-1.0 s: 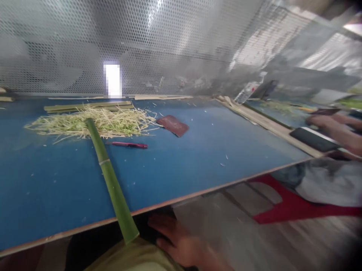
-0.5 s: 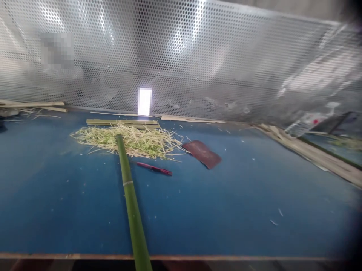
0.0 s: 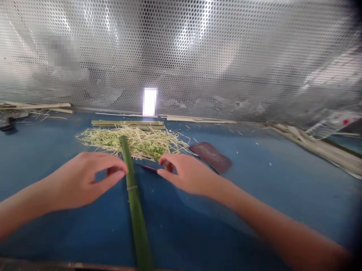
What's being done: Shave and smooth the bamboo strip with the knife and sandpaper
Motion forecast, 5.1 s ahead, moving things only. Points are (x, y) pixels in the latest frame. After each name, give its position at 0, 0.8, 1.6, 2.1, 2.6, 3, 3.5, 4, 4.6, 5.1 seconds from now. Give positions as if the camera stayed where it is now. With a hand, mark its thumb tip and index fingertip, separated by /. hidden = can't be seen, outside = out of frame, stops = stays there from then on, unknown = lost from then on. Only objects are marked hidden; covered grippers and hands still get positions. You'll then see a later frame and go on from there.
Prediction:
red utility knife: (154, 170) (156, 174) (160, 182) (149, 182) (149, 184) (149, 185) (151, 185) (149, 185) (151, 184) (148, 186)
left hand: (128, 169)/(129, 169) (134, 163)/(138, 165) (126, 151)/(130, 152) (135, 159)/(141, 157) (139, 167)/(143, 165) (139, 167)/(147, 164) stops
right hand: (161, 172)/(162, 170) (164, 173)/(165, 176) (164, 183)/(164, 184) (151, 183)/(153, 186) (153, 184)/(158, 189) (153, 187)/(162, 193) (153, 185)/(157, 189) (153, 186)/(161, 191) stops

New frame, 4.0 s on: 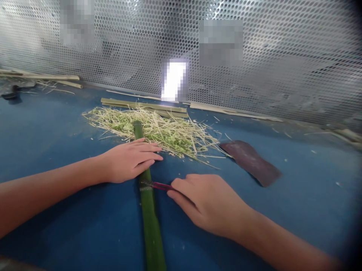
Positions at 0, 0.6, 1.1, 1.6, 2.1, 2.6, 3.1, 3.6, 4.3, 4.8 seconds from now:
red utility knife: (165, 187) (167, 185) (164, 187) (167, 187) (164, 188) (169, 189) (164, 189) (170, 191) (160, 210) (168, 184)
right hand: (172, 189)/(180, 196) (172, 187)/(177, 192) (170, 190)/(179, 196) (173, 189)/(180, 196) (170, 191)/(179, 197) (175, 191)/(183, 197) (170, 192)/(180, 200) (175, 192)/(181, 196) (171, 209)/(159, 201) (178, 188)/(165, 181)

